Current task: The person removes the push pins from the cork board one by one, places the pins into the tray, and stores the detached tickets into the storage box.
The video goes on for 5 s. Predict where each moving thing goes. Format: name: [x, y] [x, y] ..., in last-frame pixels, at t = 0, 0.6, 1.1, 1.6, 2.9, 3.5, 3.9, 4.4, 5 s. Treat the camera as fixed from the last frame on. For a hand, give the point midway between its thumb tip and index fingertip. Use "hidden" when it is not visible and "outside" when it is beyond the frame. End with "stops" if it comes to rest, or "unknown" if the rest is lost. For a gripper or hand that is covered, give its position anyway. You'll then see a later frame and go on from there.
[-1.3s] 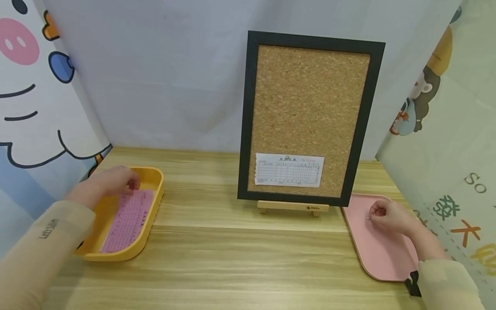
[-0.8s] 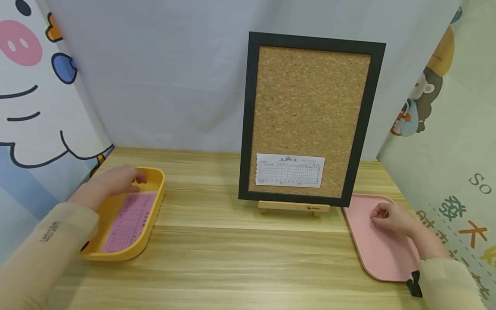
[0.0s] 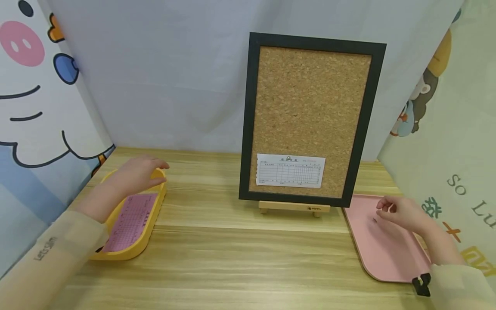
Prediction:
left hand: [169, 174] [185, 164] [203, 159] [224, 161] [253, 170] stops
right hand: [367, 209] [365, 195] [353, 182] [332, 172] [291, 161] [287, 160] stops

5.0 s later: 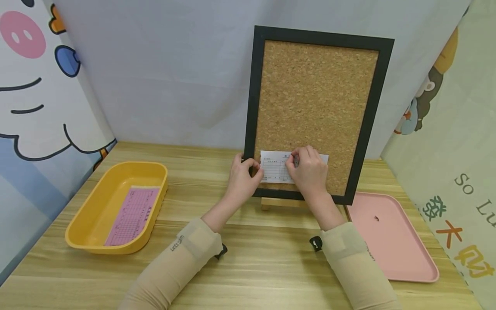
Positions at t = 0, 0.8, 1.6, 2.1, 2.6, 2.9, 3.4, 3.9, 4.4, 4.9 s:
white ticket: [285, 168] [285, 168] [285, 168] [288, 167] [289, 167] [285, 166] [279, 164] [272, 162] [262, 158] [247, 149]
small metal push pin: [292, 155] [292, 155] [293, 155] [294, 157] [299, 157] [304, 156] [316, 154] [330, 153] [345, 154] [361, 155]
right hand: [288, 156] [289, 157] [289, 157] [291, 159] [295, 158] [301, 157] [314, 155] [326, 154] [341, 154] [358, 155]

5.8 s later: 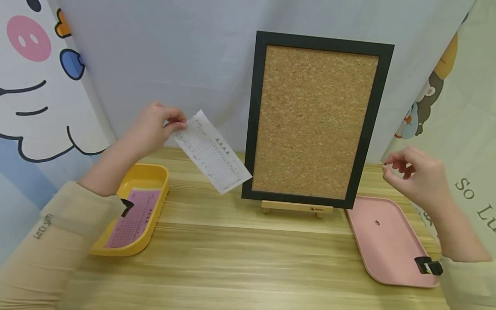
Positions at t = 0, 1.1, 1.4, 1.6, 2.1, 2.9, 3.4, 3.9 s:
white ticket: [212, 152] [165, 169] [154, 175] [147, 177] [132, 191] [132, 213] [135, 215] [135, 218]
small metal push pin: [382, 164] [391, 185] [390, 191] [388, 194] [383, 202] [377, 215] [374, 219] [371, 221]
left hand: [186, 129] [155, 136] [150, 141] [145, 143] [140, 155] [140, 178] [143, 185] [145, 187]
right hand: [376, 167] [382, 185] [381, 191] [380, 194] [374, 201] [367, 211] [365, 215] [363, 217]

